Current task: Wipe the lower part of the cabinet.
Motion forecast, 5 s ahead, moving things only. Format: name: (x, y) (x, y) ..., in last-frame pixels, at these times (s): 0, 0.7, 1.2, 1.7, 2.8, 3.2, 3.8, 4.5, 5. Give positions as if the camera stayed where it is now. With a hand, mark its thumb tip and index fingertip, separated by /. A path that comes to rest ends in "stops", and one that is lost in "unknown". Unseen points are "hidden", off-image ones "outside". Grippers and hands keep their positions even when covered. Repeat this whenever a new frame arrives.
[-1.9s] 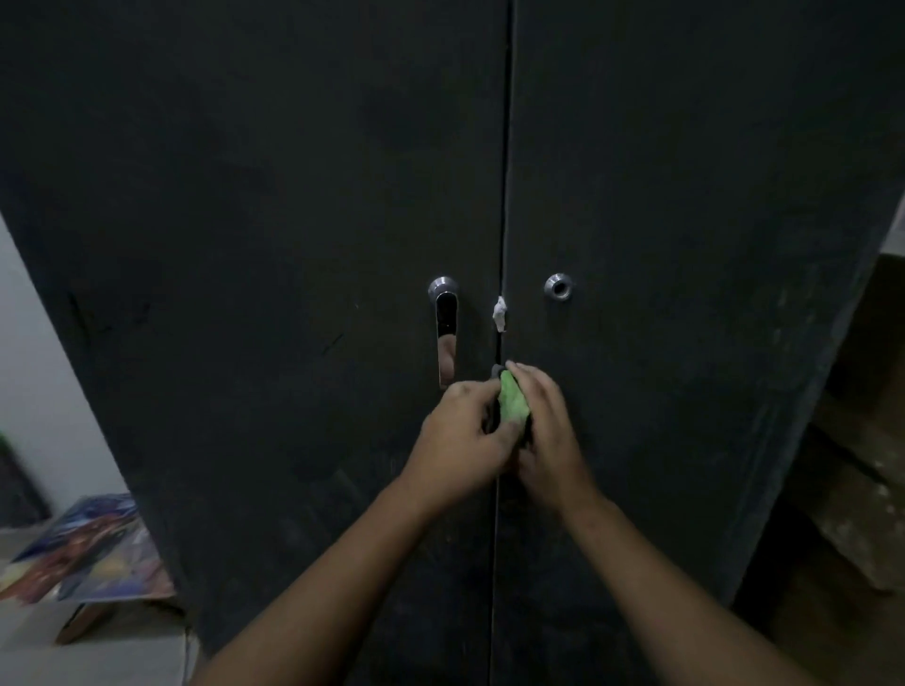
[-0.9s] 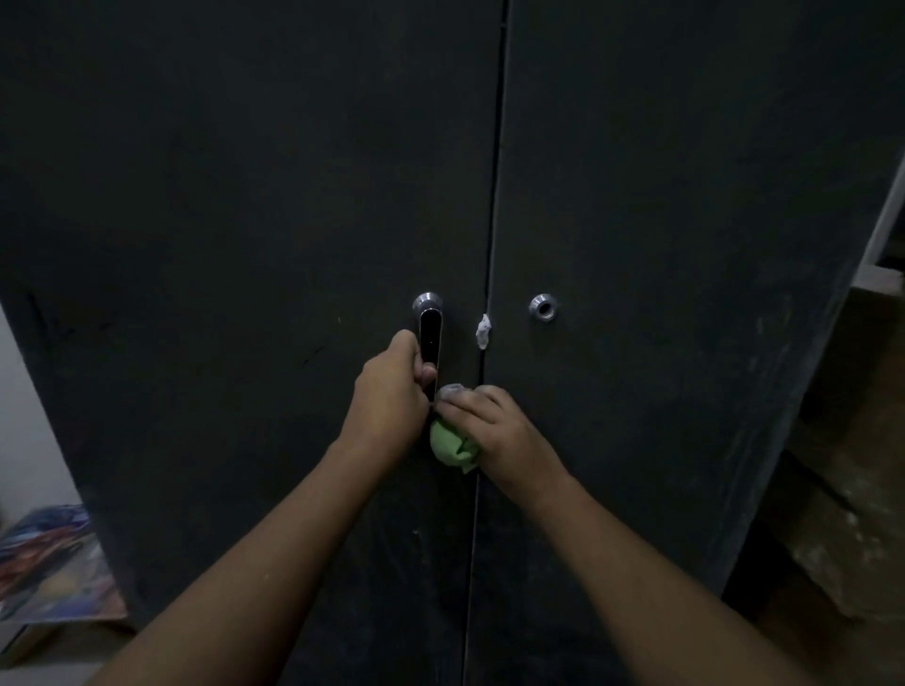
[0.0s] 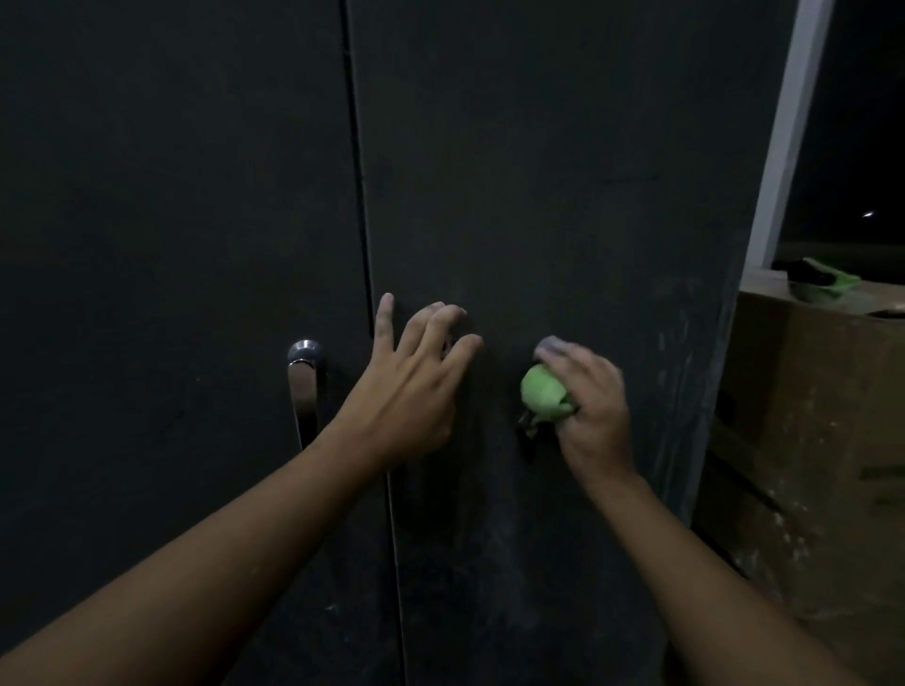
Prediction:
green and gray cleaning cloth: (546, 388) (592, 375) (710, 315) (642, 329) (721, 287) (709, 378) (605, 419) (642, 471) (677, 455)
left hand: (440, 392)/(467, 342) (533, 361)/(544, 315) (542, 350)/(559, 298) (539, 351)/(558, 299) (561, 366)/(576, 317) (572, 393)/(589, 345) (565, 431)/(575, 385) (568, 469)/(586, 416) (583, 500)/(603, 450)
right hand: (559, 386)/(546, 348) (601, 385)/(601, 330) (719, 297)/(742, 278) (642, 333)/(644, 288) (718, 275)/(742, 253) (707, 363)/(727, 345) (611, 431)/(607, 392) (639, 472)/(653, 440) (677, 455)/(705, 427)

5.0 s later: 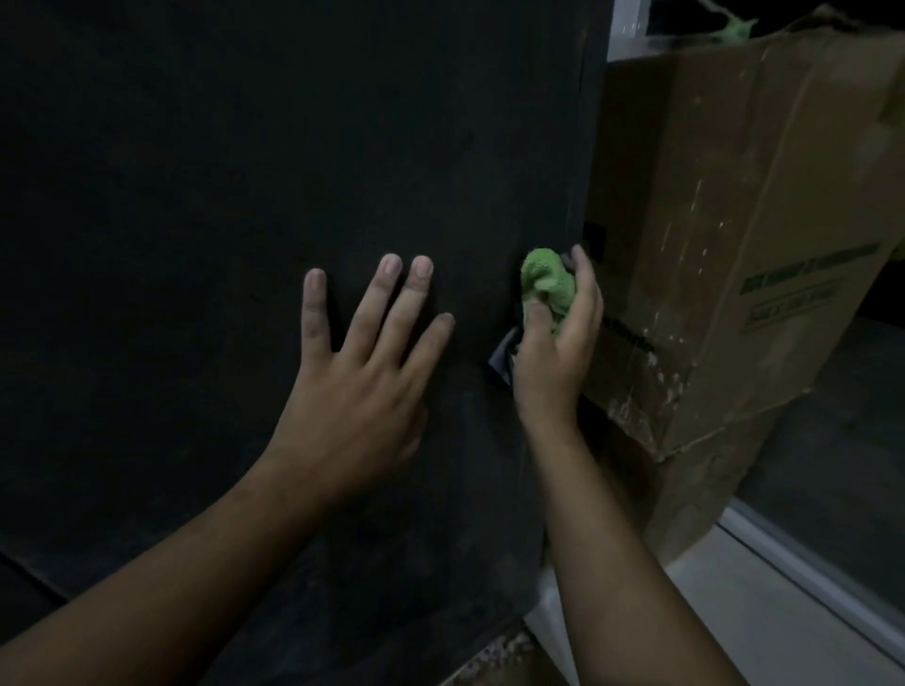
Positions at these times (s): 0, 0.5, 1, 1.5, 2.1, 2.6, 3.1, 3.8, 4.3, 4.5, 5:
green and gray cleaning cloth: (540, 300) (529, 340) (549, 285) (491, 345) (343, 341) (269, 318) (215, 579) (82, 574) outside outside outside
left hand: (410, 393)/(431, 310) (416, 409)/(437, 339) (404, 425)/(426, 351) (351, 464)/(370, 383) (54, 607)/(17, 457) (21, 587)/outside outside outside outside outside outside
right hand: (540, 300)/(574, 252) (531, 340)/(553, 302) (548, 279)/(573, 240) (493, 345)/(518, 301) (334, 336)/(366, 276) (271, 324)/(276, 245) (255, 538)/(196, 521) (139, 535)/(51, 510) outside outside outside

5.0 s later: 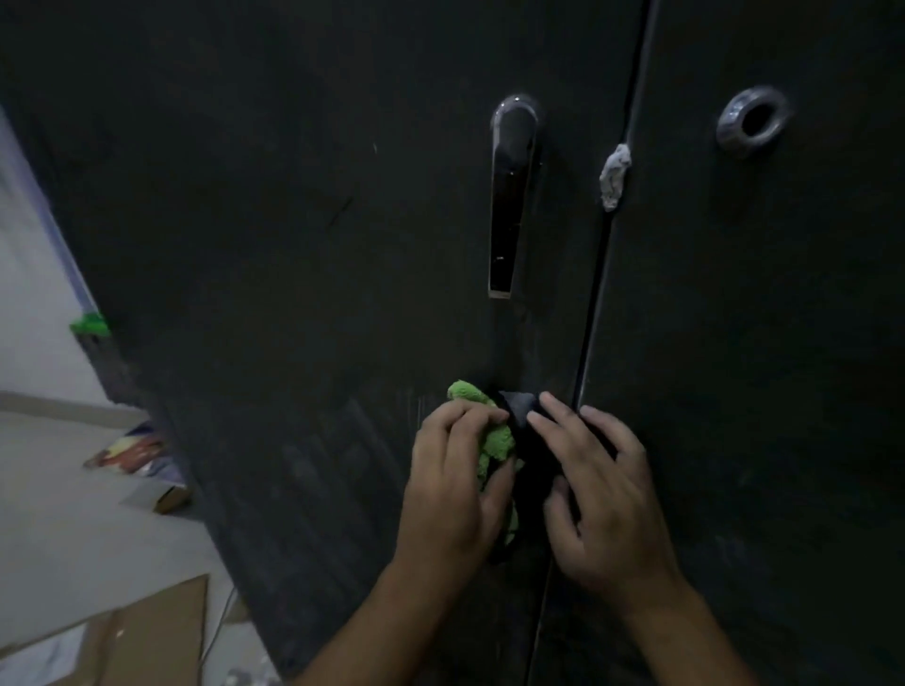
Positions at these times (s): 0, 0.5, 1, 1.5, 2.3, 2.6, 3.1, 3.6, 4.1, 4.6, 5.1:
green and gray cleaning cloth: (495, 436) (356, 429) (320, 442) (150, 357) (112, 339) (107, 353) (43, 142) (164, 436) (221, 538) (182, 495) (263, 615)
left hand: (508, 461)/(494, 409) (369, 417)/(338, 393) (327, 457)/(308, 418) (170, 363)/(133, 337) (128, 344)/(100, 314) (121, 351)/(91, 322) (77, 172)/(23, 109) (177, 431)/(147, 408) (185, 526)/(173, 531) (183, 482)/(153, 474) (236, 613)/(225, 619)
right hand: (560, 478)/(538, 404) (497, 489)/(504, 407) (426, 499)/(424, 409) (340, 494)/(321, 409) (238, 382)/(196, 353) (237, 387)/(196, 348) (215, 208)/(172, 127) (252, 358)/(211, 305) (247, 427)/(210, 376) (229, 477)/(197, 425) (250, 556)/(222, 509)

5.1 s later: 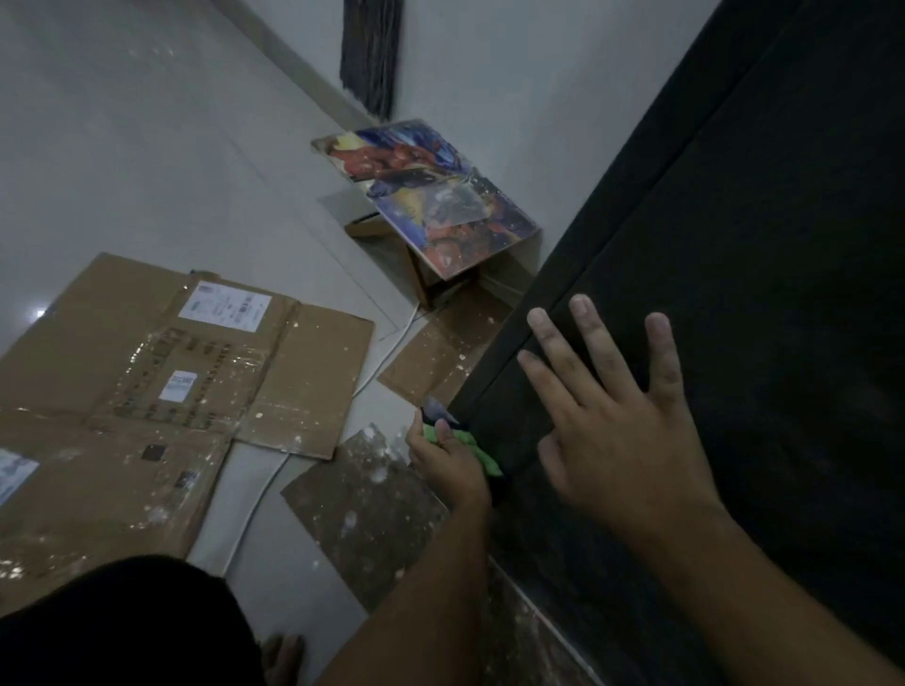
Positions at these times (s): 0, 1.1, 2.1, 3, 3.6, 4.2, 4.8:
green and gray cleaning cloth: (457, 438) (477, 489) (618, 328) outside hidden hidden outside
left hand: (436, 420)/(417, 412) (466, 473)/(454, 464) (643, 335)/(601, 291) outside unknown
right hand: (554, 432)/(542, 344) (537, 452)/(524, 372) (833, 609)/(867, 478) outside outside outside outside

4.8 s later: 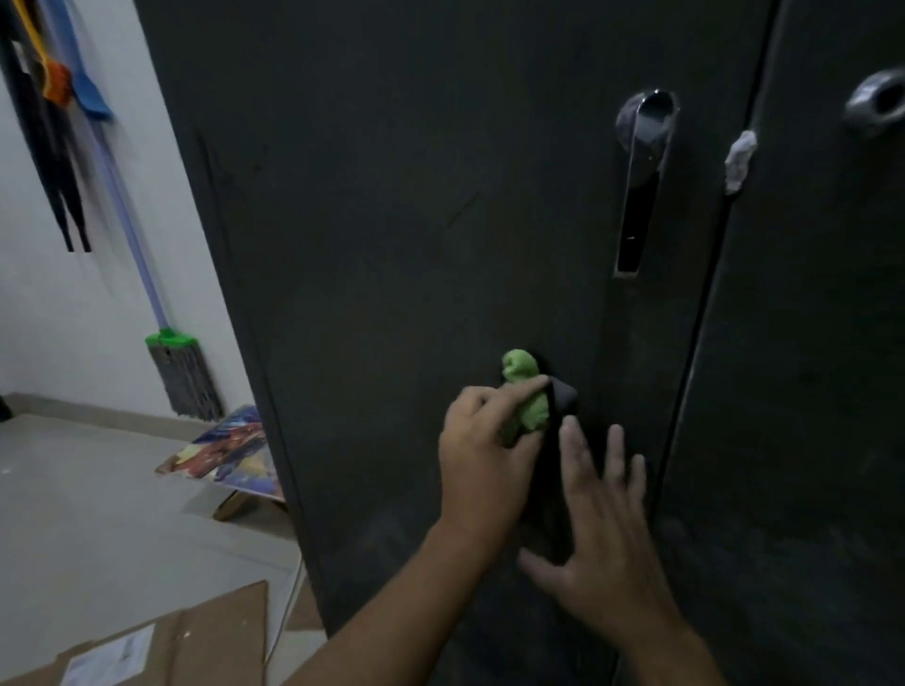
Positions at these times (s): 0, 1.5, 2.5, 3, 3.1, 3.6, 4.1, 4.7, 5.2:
green and gray cleaning cloth: (532, 396) (447, 489) (382, 557) (423, 657) (426, 668) (404, 658) (406, 664) outside outside
left hand: (538, 429)/(546, 376) (352, 498)/(323, 439) (313, 594)/(311, 563) (329, 639)/(329, 612) (329, 646)/(329, 624) (393, 656)/(418, 654) (404, 657)/(386, 644) (356, 675)/outside (384, 670)/(381, 675)
right hand: (521, 543)/(564, 422) (463, 491)/(438, 464) (384, 556)/(370, 543) outside/(418, 670) outside outside/(398, 674) outside/(446, 677) outside (500, 674)/(537, 672)

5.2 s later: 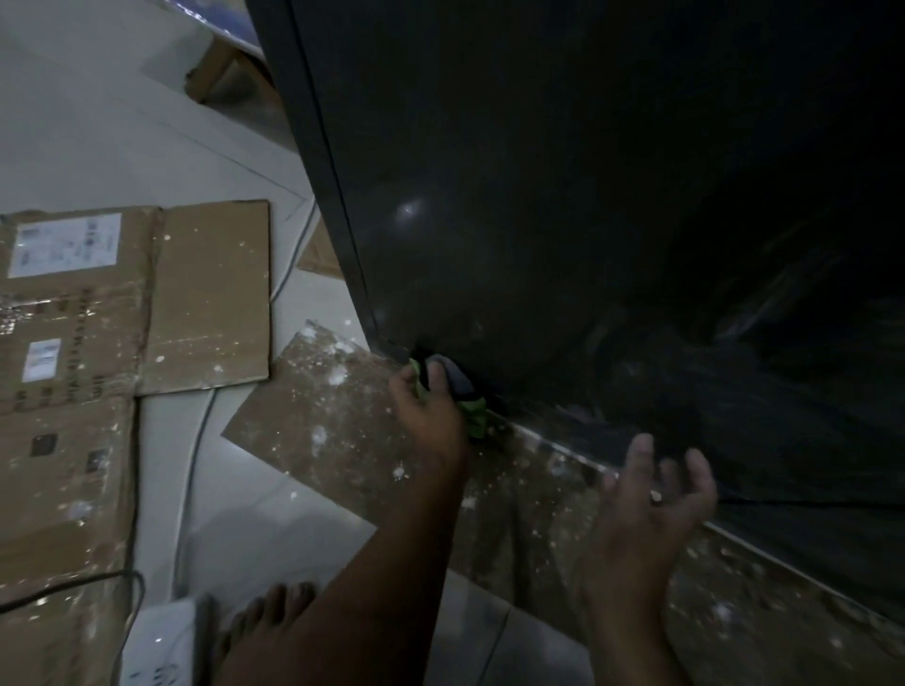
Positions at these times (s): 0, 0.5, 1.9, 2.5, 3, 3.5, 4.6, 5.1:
green and gray cleaning cloth: (451, 392) (495, 359) (554, 416) outside (691, 349) outside outside outside
left hand: (431, 359)/(425, 361) (506, 348)/(476, 338) (527, 376)/(511, 370) outside (456, 213)/(353, 107) (506, 192)/(402, 95) (726, 379)/(753, 295) (701, 398)/(758, 334)
right hand: (646, 436)/(698, 443) (655, 387)/(751, 337) (695, 400)/(757, 356) (872, 347)/outside (656, 363)/(697, 284) (873, 75)/outside outside outside

